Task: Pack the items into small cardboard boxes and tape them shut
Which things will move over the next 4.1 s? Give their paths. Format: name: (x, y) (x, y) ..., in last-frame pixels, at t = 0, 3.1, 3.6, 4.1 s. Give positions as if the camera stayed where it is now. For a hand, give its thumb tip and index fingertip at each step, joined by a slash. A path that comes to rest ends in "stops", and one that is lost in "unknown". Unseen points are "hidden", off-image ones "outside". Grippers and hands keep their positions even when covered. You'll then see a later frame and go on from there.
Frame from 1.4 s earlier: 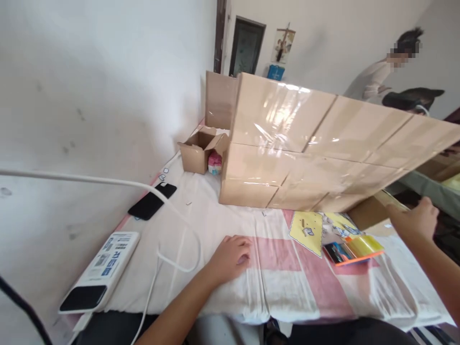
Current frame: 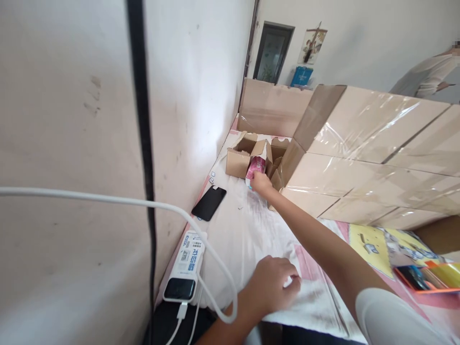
pink and white wet wipes pack: (255, 169) outside outside outside
left hand: (295, 281)/(297, 286) (366, 303)/(361, 328) (367, 309)/(352, 328) (360, 304)/(343, 317)
right hand: (250, 181)/(253, 177) outside (386, 332)/(373, 333) (397, 329)/(357, 299)

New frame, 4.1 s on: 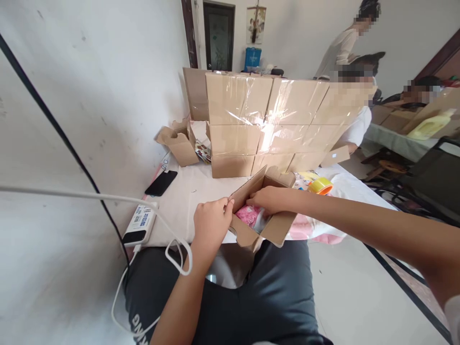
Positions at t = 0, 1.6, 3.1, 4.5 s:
small brown cardboard box: (262, 211) (261, 215) (264, 223) (269, 239)
pink and white wet wipes pack: (252, 217) hidden (304, 192) hidden

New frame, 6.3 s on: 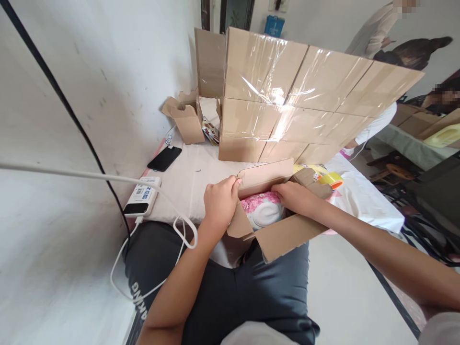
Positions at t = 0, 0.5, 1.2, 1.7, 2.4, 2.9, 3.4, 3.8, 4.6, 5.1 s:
small brown cardboard box: (277, 213) (274, 210) (260, 189) (261, 185) (261, 184) (269, 183) (262, 183) (258, 180) (259, 174) (260, 170)
pink and white wet wipes pack: (262, 209) (267, 207) (255, 186) (255, 186) (255, 186) hidden hidden hidden hidden hidden
orange tape dispenser with yellow roll: (331, 180) (331, 180) (331, 180) (331, 180) (331, 180) (331, 180) (331, 180) (331, 180) (324, 182) (311, 208)
left hand: (237, 181)/(234, 193) (236, 181)/(233, 191) (211, 151)/(222, 162) (231, 168)/(224, 157) (239, 165)/(231, 160) (251, 162)/(249, 166) (258, 197)/(261, 176) (257, 191)/(261, 172) (259, 183)/(262, 168) (293, 216)/(293, 207)
right hand: (280, 192)/(273, 197) (273, 191)/(273, 196) (310, 175)/(289, 167) (303, 183)/(281, 175) (296, 191)/(287, 176) (294, 183)/(285, 179) (287, 181)/(288, 168) (287, 178)/(281, 171) (322, 177)/(320, 182) (318, 202)/(303, 197)

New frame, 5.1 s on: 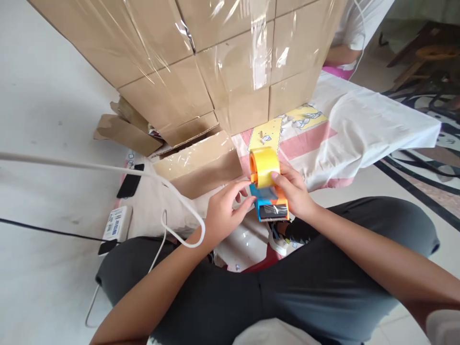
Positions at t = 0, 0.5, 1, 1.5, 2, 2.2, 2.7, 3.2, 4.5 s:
orange tape dispenser with yellow roll: (267, 182) (263, 178) (282, 157) (279, 173) (286, 175) (292, 169) (291, 171) (288, 178) (287, 183)
left hand: (251, 199)/(252, 186) (260, 198)/(263, 203) (273, 212)/(277, 219) (275, 213)/(264, 221) (278, 220)/(255, 232) (277, 217)/(262, 234) (278, 216)/(267, 230) (278, 218)/(274, 232) (282, 225)/(264, 237)
right hand: (271, 171)/(258, 169) (273, 180)/(272, 191) (298, 140)/(290, 157) (283, 160)/(281, 159) (291, 164)/(288, 163) (297, 162)/(299, 162) (297, 160)/(294, 161) (295, 157)/(285, 163) (292, 160)/(284, 169)

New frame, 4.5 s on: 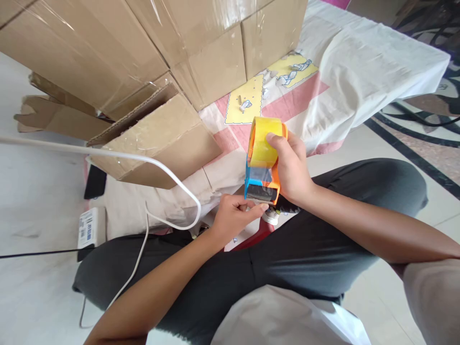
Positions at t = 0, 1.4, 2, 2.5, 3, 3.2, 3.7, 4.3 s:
orange tape dispenser with yellow roll: (265, 158) (278, 136) (267, 148) (310, 92) (299, 97) stops
strip of clear tape: hidden (256, 192) (255, 196) (242, 183) (209, 171) (192, 162) (160, 160) (132, 167)
left hand: (267, 205)/(249, 219) (252, 194)/(252, 208) (256, 196)/(255, 208) (222, 171)/(225, 181) (196, 168)/(208, 168) (187, 176)/(189, 153) (161, 168)/(167, 155) (82, 152)/(34, 124)
right hand: (271, 125)/(264, 139) (288, 115)/(275, 120) (274, 121)/(268, 131) (337, 43)/(318, 66) (297, 79)/(310, 86) (293, 74)/(313, 70) (150, 157)/(165, 165) (127, 162)/(155, 168)

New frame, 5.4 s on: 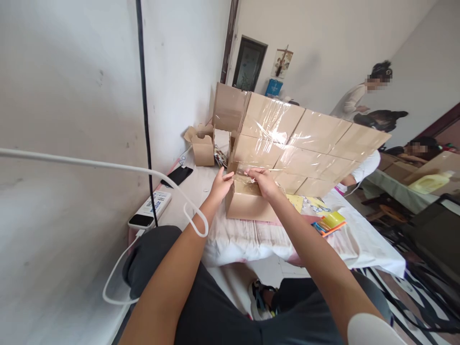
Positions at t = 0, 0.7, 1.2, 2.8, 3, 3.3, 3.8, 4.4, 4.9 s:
small blue and white sticker: hidden hidden hidden (333, 206) (333, 206) (333, 206) (333, 206) (342, 202) (364, 193)
left hand: (234, 180)/(223, 166) (236, 182)/(235, 178) (235, 182)/(236, 175) (236, 186)/(240, 184) (237, 186)/(240, 183) (236, 186)/(240, 183) (237, 187)/(242, 183) (237, 186)/(242, 183) (258, 196)/(265, 192)
right hand: (247, 170)/(249, 176) (238, 180)/(242, 184) (250, 178)/(263, 170) (319, 212)/(319, 211) (321, 209)/(321, 211) (331, 209)/(331, 207) (320, 212)/(323, 213) (334, 202)/(337, 204) (339, 197)/(342, 193)

